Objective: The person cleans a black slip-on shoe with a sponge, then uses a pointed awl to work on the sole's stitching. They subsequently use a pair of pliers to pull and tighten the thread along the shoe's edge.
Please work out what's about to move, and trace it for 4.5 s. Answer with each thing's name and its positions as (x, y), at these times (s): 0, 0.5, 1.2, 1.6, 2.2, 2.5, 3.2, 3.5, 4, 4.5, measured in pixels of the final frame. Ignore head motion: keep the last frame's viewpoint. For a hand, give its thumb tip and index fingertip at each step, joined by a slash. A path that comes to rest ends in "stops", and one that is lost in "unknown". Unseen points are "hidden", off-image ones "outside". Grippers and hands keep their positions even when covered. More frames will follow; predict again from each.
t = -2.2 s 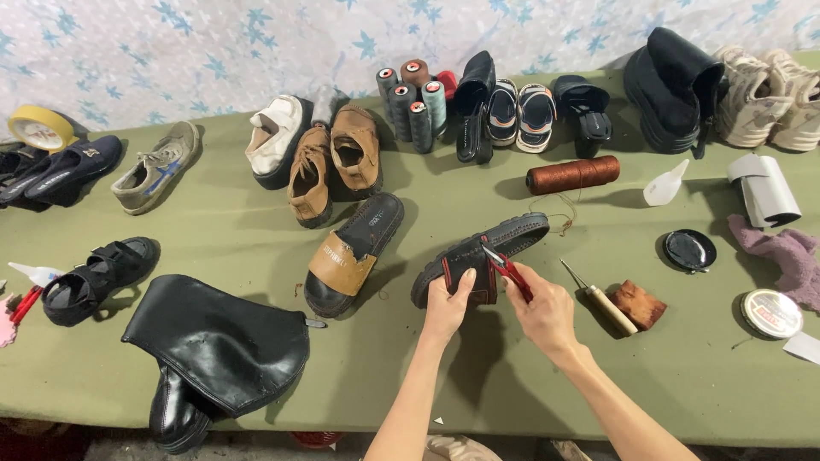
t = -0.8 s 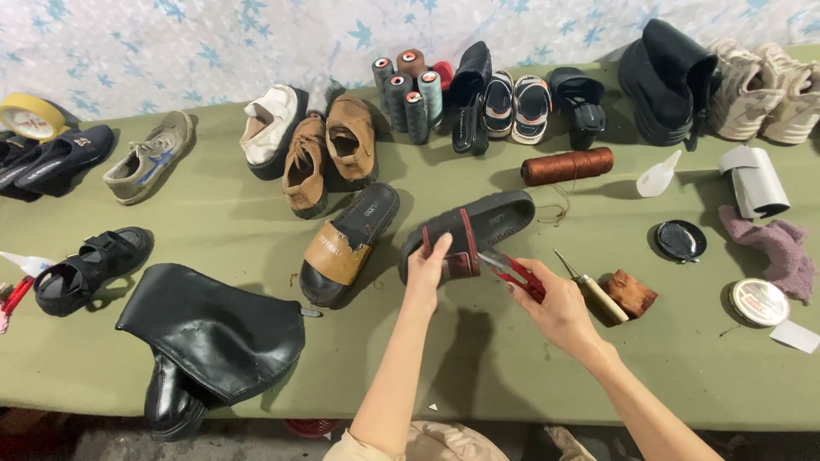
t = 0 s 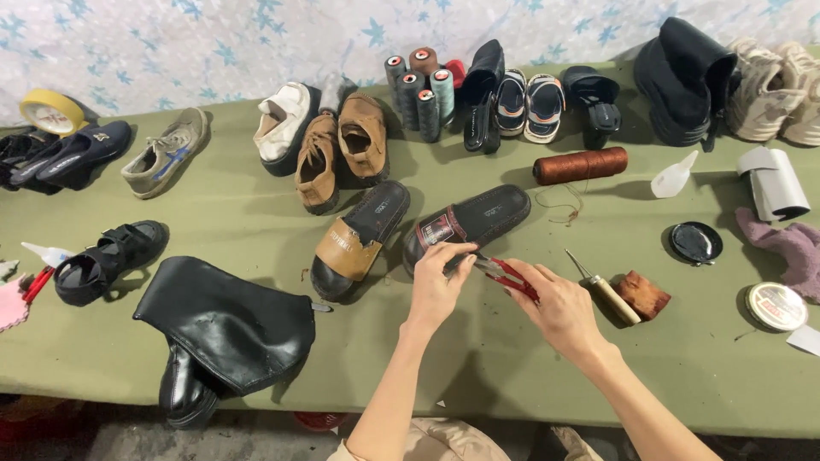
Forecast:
red-handled thread snips: (506, 274) (477, 290) (500, 276) (493, 296) (510, 288) (509, 288) (503, 282) (499, 283) (491, 294) (525, 274)
small black strip: hidden hidden hidden (415, 310) (481, 286) (483, 284) (479, 290) (479, 291) (474, 290) hidden
left hand: (475, 258)/(478, 251) (438, 276)/(443, 277) (286, 459)/outside (408, 334)/(414, 315) (475, 293)/(475, 294) (478, 292)/(480, 293) (471, 296)/(476, 296) (471, 296)/(476, 295) (473, 295)/(475, 296) (459, 294)/(455, 264)
right hand: (509, 289)/(507, 265) (484, 304)/(479, 280) (504, 292)/(498, 274) (473, 311)/(485, 309) (496, 293)/(502, 284) (494, 294)/(500, 295) (491, 295)/(501, 305) (485, 307)/(490, 309) (491, 300)/(499, 312) (509, 281)/(514, 297)

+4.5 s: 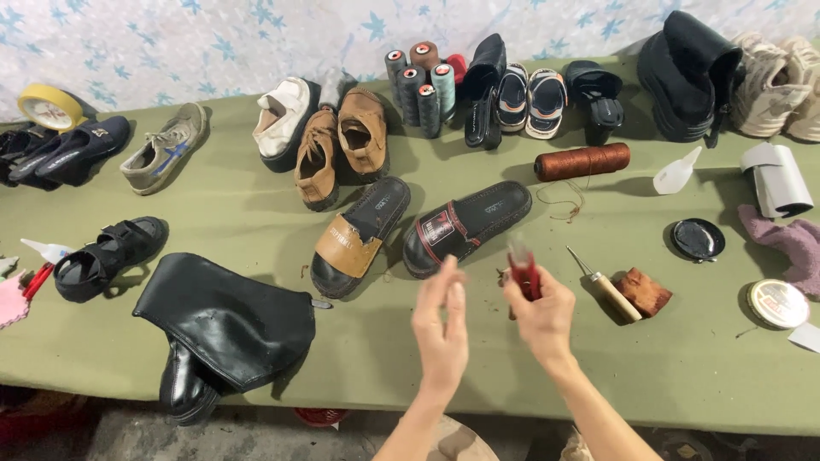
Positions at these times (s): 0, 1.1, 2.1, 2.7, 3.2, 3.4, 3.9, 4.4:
black slide sandal with red-trimmed strap: (466, 227) (466, 227) (466, 227) (467, 223) (472, 239) (473, 250) stops
red-handled thread snips: (523, 268) (503, 275) (503, 274) (544, 260) (527, 265) (516, 268) (500, 273) (497, 267)
left hand: (456, 288)/(453, 258) (471, 291)/(472, 285) unknown
right hand: (507, 275)/(512, 291) (486, 291)/(487, 292) (491, 287)/(485, 283) (534, 281)/(533, 269) (522, 281)/(521, 275) (516, 283)/(520, 260) (503, 290)/(507, 264) (501, 284)/(504, 255)

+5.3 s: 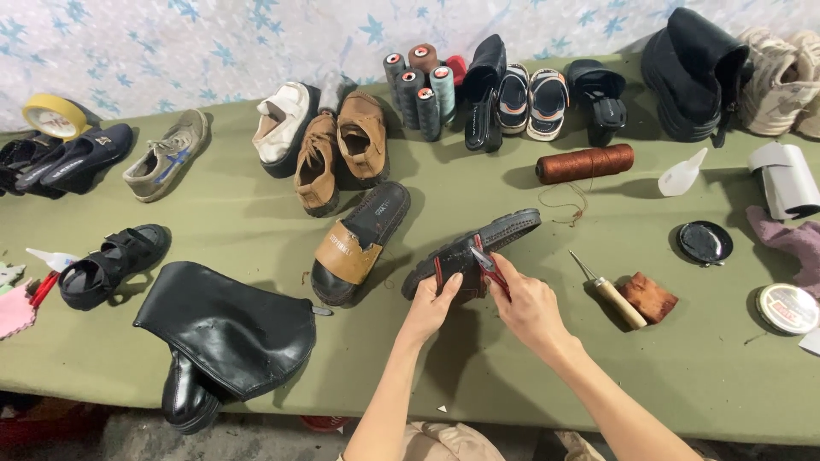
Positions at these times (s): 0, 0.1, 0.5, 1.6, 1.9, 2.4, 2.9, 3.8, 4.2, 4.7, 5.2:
red-handled thread snips: (491, 270) (491, 269) (490, 268) (494, 270) (492, 270) (489, 267) (481, 263) (608, 202) (480, 262) (477, 261) (473, 259)
left hand: (459, 272)/(458, 300) (459, 272)/(457, 301) (456, 272)/(453, 299) (450, 273)/(463, 289) (451, 274)/(462, 290) (453, 270)/(455, 296) (450, 270)/(463, 267) (445, 263)/(446, 278) (444, 268)/(453, 283) stops
right hand: (493, 284)/(493, 261) (491, 283)/(491, 265) (494, 279)/(495, 260) (495, 284)/(497, 265) (495, 282)/(495, 267) (490, 279)/(494, 267) (482, 273)/(486, 258) (593, 218)/(598, 193) (482, 278)/(485, 259) (478, 273)/(484, 261) (474, 274)/(487, 264)

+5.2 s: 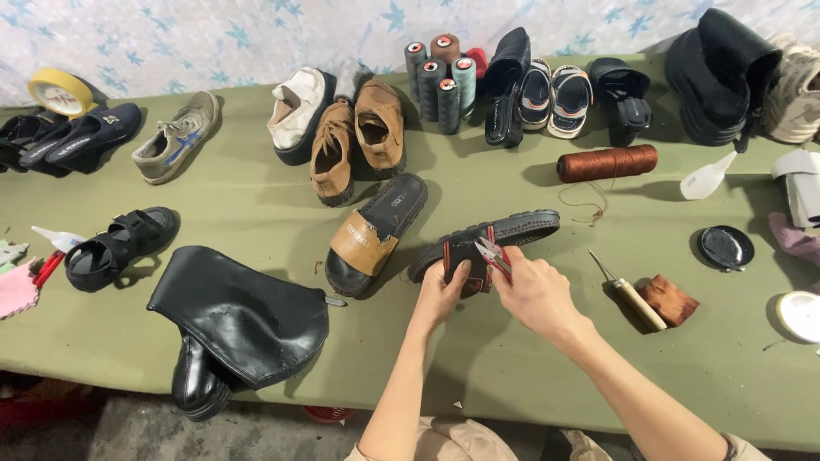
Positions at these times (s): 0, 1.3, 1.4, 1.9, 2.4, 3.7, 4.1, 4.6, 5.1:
right hand: (496, 271)/(507, 261) (506, 272)/(512, 273) (499, 276)/(508, 277) (494, 275)/(503, 276) (498, 275)/(499, 278) (496, 273)/(506, 270) (502, 276)/(509, 267) (501, 276)/(510, 267) (493, 274)/(502, 276)

